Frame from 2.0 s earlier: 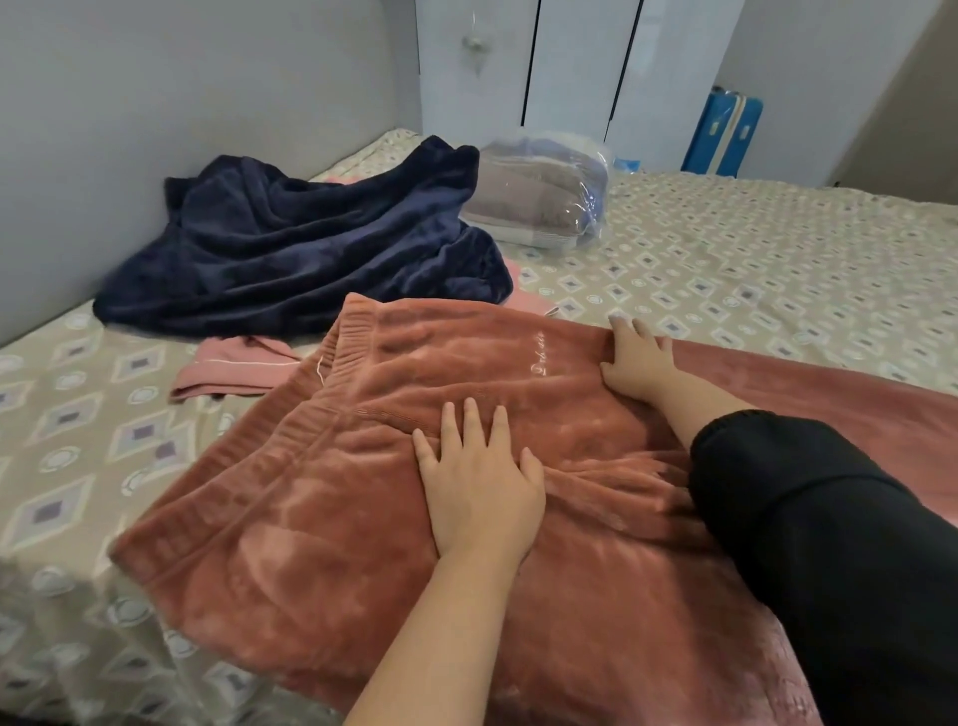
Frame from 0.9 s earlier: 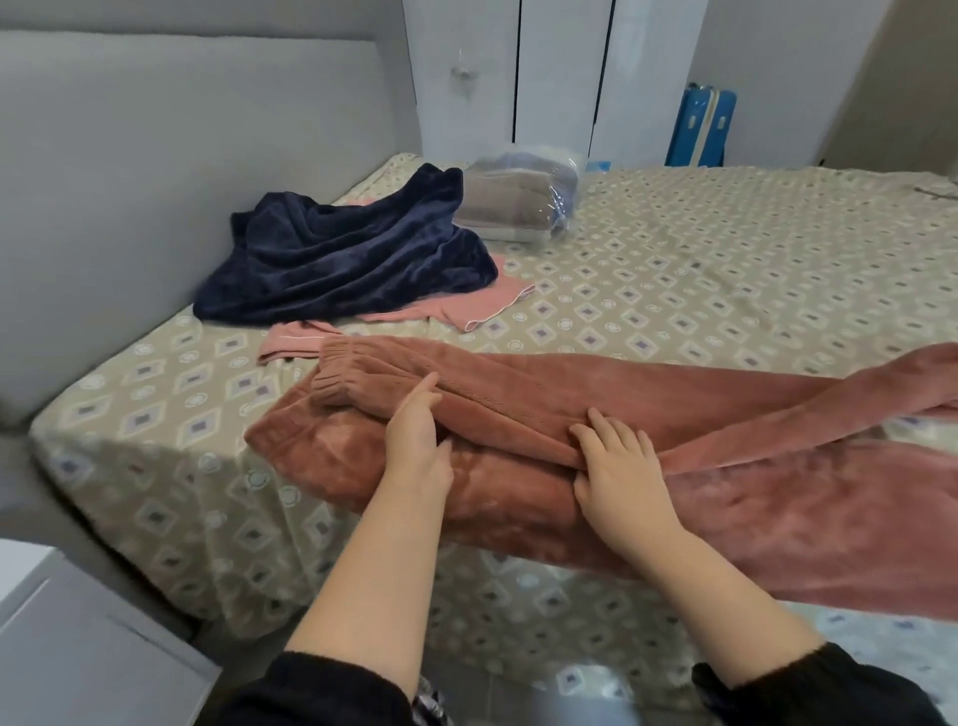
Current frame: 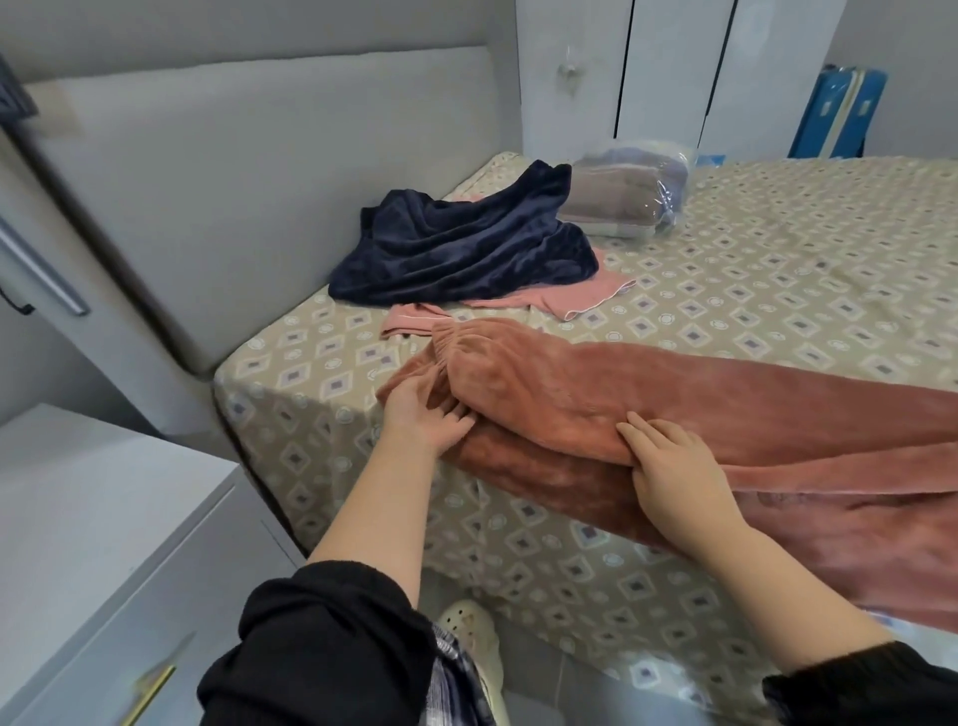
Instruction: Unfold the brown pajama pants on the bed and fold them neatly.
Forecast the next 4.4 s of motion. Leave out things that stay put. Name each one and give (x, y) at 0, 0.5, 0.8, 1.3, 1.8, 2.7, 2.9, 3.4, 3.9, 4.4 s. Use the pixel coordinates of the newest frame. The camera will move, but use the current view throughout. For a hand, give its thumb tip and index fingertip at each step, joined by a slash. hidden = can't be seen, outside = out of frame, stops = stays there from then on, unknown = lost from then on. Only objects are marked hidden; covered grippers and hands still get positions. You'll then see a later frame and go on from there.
brown fleece pajama pants: (748, 449) (731, 451) (733, 450) (745, 454) (737, 455) (767, 469) (771, 446) (731, 455) (715, 465) (719, 449)
left hand: (441, 370)/(455, 358) (387, 384)/(396, 372) (398, 389)/(392, 374) (573, 448)/(572, 433) (597, 456)/(606, 460) (669, 465)/(661, 468) (809, 530)/(778, 528) (866, 549)/(872, 557) (899, 530)/(911, 489) (793, 393)/(794, 377)
right hand: (646, 468)/(629, 436) (607, 464)/(597, 439) (613, 456)/(592, 431) (624, 489)/(604, 459) (777, 487)/(767, 473) (818, 510)/(797, 493) outside/(920, 466) outside outside outside

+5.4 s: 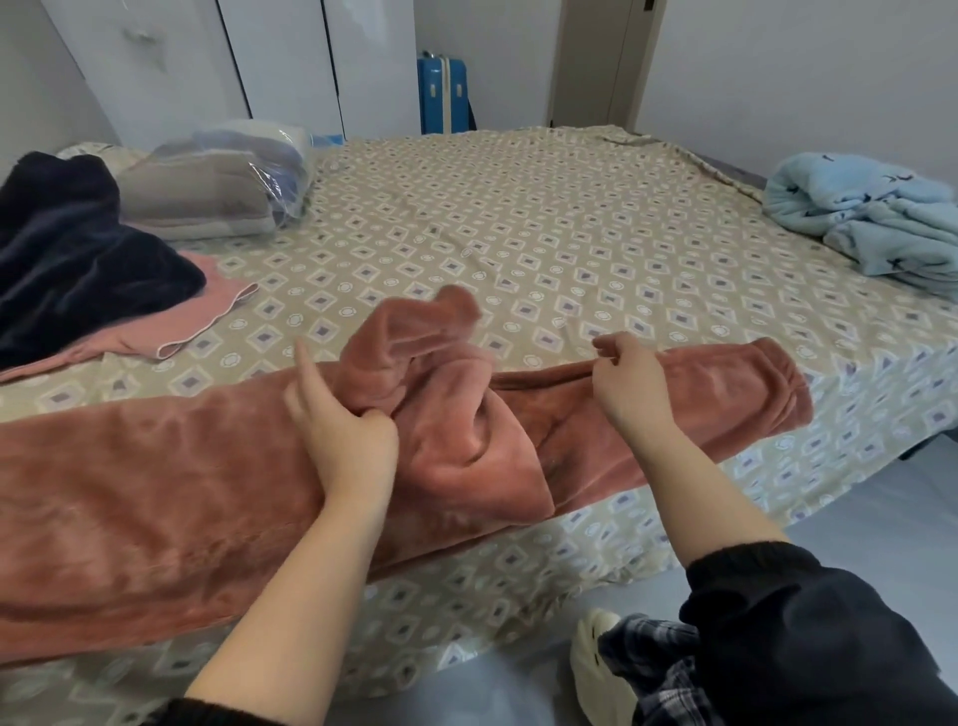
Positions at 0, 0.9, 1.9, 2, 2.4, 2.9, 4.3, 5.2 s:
brown fleece pajama pants: (284, 472) (296, 482) (322, 481) (326, 478) (295, 477) (366, 462) (431, 441) (434, 438)
left hand: (363, 419)/(296, 342) (462, 413)/(451, 367) (277, 442)/(258, 396) (281, 442)/(261, 394) (410, 417)/(393, 374) (516, 445)/(498, 396) (568, 418)/(570, 371) (577, 428)/(569, 377)
right hand: (610, 363)/(592, 340) (541, 359)/(552, 349) (339, 453)/(344, 373) (366, 431)/(354, 387) (641, 376)/(651, 373) (658, 370)/(699, 370) (808, 355)/(831, 316) (624, 396)/(605, 369)

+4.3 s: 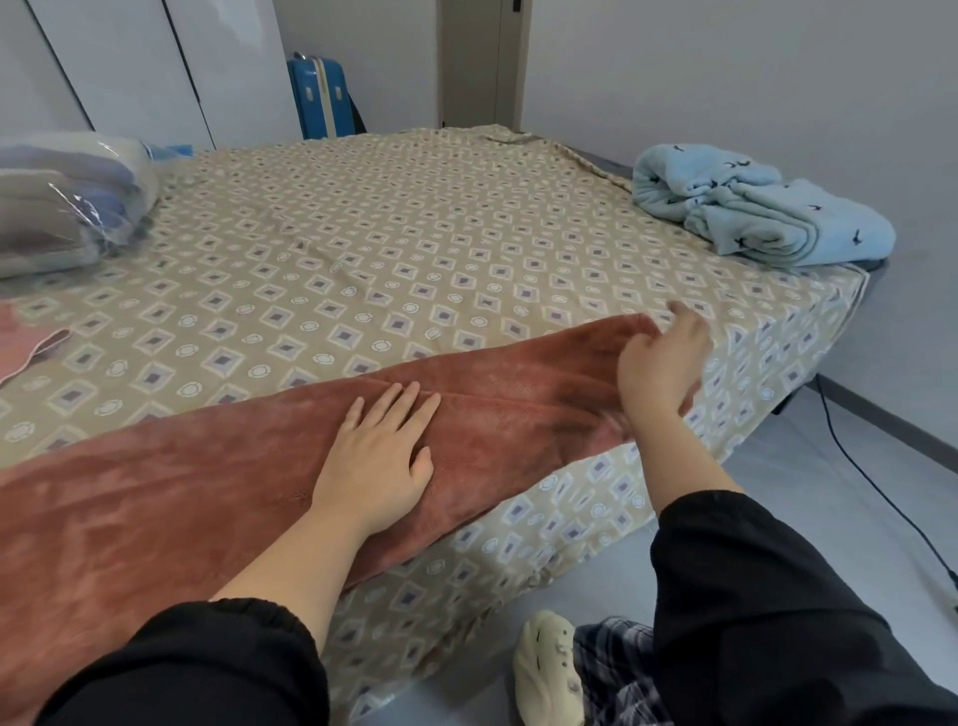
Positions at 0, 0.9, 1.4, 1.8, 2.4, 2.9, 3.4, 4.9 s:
brown fleece pajama pants: (277, 494) (283, 489) (284, 493) (283, 485) (279, 498) (165, 545) (243, 510) (276, 533)
left hand: (429, 444)/(435, 389) (438, 453)/(436, 395) (436, 454)/(432, 406) (432, 443)/(425, 391) (432, 443)/(420, 390) (327, 493)/(321, 438) outside (196, 557)/(202, 492)
right hand: (659, 343)/(675, 303) (492, 408)/(478, 379) (596, 327)/(631, 337) (584, 266)/(607, 264) (500, 362)/(509, 336) (431, 396)/(455, 368) (64, 530)/(122, 454) (287, 399)/(295, 422)

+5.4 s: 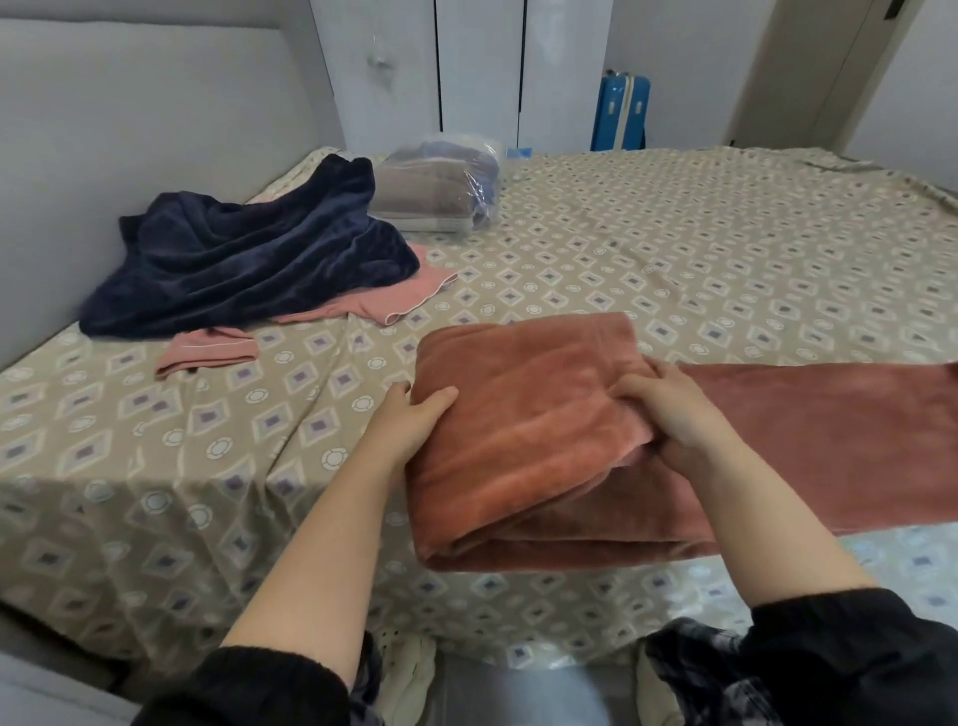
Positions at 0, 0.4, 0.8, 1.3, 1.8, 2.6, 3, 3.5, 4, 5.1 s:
brown fleece pajama pants: (606, 457) (624, 453) (622, 453) (618, 441) (586, 458) (565, 461) (570, 449) (426, 449) (395, 446) (610, 429)
left hand: (462, 380)/(417, 378) (468, 376)/(473, 393) (459, 392)/(411, 338) (539, 396)/(517, 351) (534, 404)/(518, 357) (480, 392)/(453, 398) (470, 431)/(460, 401) (266, 394)/(270, 384) (271, 397)/(238, 403) (535, 327)/(520, 281)
right hand: (602, 392)/(616, 365) (615, 386)/(622, 388) (645, 395)/(661, 355) (642, 367)/(625, 347) (572, 387)/(575, 355) (567, 411)/(577, 372) (566, 420)/(584, 376) (422, 410)/(465, 372) (393, 412)/(438, 373) (717, 363)/(670, 381)

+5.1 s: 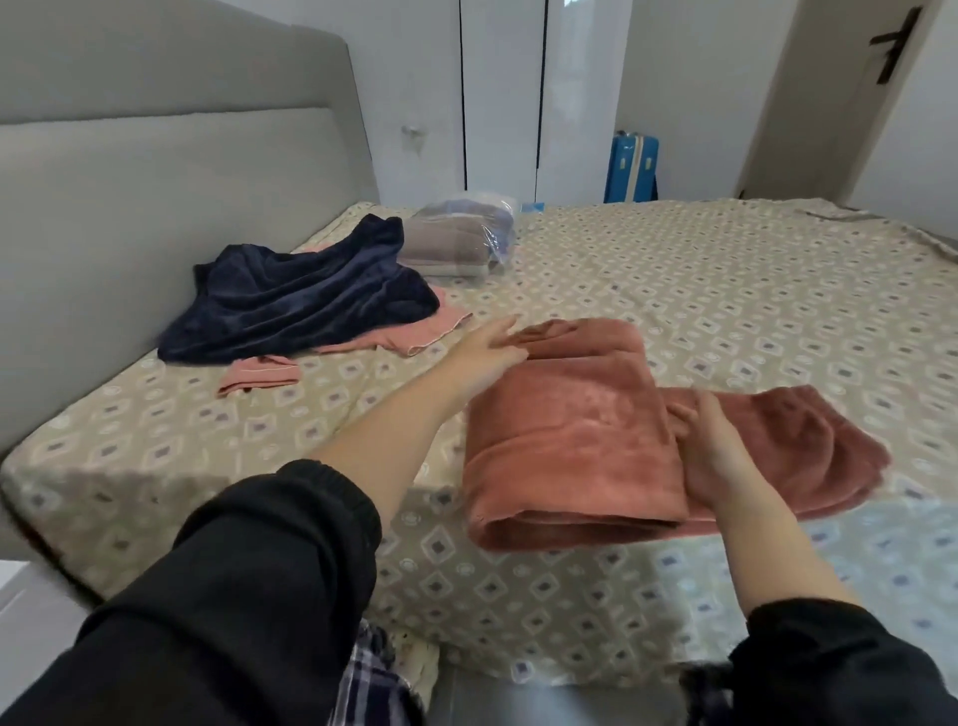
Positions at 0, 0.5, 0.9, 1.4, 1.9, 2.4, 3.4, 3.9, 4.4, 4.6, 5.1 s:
brown fleece pajama pants: (591, 442) (591, 445) (577, 447) (577, 449) (590, 443) (591, 446) (597, 456) (583, 448) (579, 446) (577, 446) (489, 427)
left hand: (526, 355)/(516, 319) (527, 401)/(492, 398) (523, 418)/(507, 408) (524, 426)/(502, 406) (517, 398)/(496, 401) (502, 384)/(499, 403) (538, 398)/(531, 369) (535, 401)/(535, 368) (508, 407)/(483, 404) (521, 421)/(497, 410) (401, 395)/(380, 379)
right hand: (681, 387)/(645, 403) (634, 423)/(655, 407) (527, 344)/(530, 333) (505, 346)/(522, 355) (577, 320)/(607, 349) (660, 319)/(649, 341) (604, 392)/(608, 375) (612, 407)/(646, 378) (591, 428)/(614, 400) (588, 431)/(612, 401) (488, 409)/(523, 383)

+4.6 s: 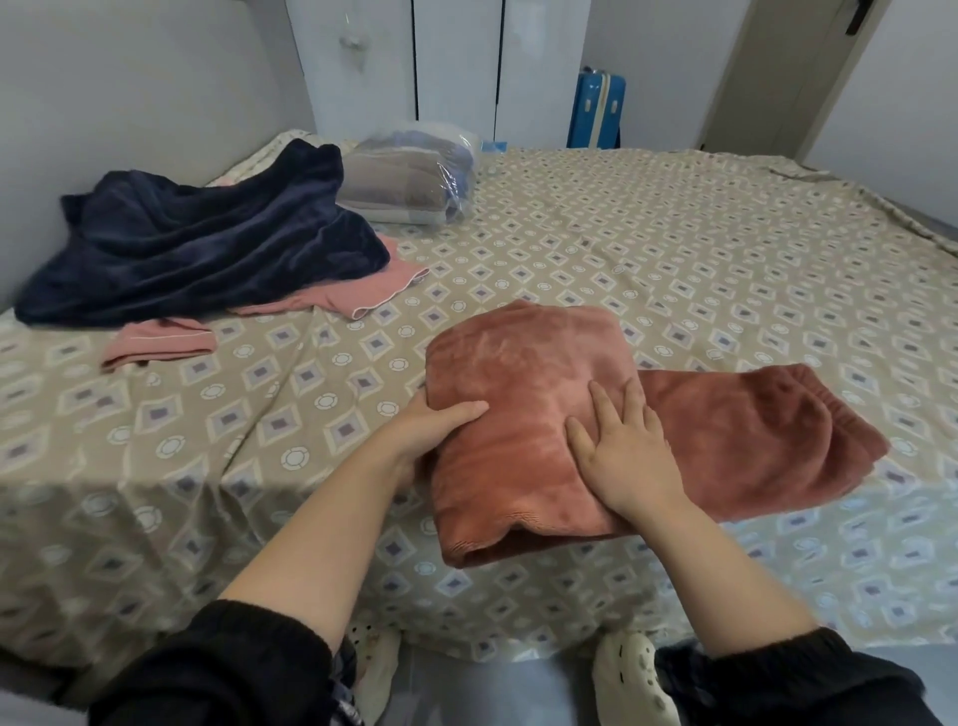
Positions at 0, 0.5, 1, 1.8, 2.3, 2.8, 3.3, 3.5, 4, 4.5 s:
brown fleece pajama pants: (554, 431) (452, 410) (507, 413) (728, 407) (693, 391) (582, 313) (551, 384) (547, 386) (544, 380) (535, 383)
left hand: (490, 405)/(460, 388) (342, 374)/(315, 352) (444, 329)/(425, 299) (675, 380)/(659, 425) (639, 390)/(650, 407) (539, 364)/(605, 280) (495, 386)/(468, 346) (491, 366)/(465, 364) (481, 355)/(448, 348) (483, 387)/(473, 356)
right hand: (568, 416)/(593, 379) (451, 392)/(491, 358) (564, 384)/(568, 362) (914, 379)/(881, 358) (796, 451)/(791, 398) (712, 397)/(746, 342) (615, 365)/(629, 346) (593, 343)/(612, 377) (592, 348)/(583, 319) (526, 273)/(538, 283)

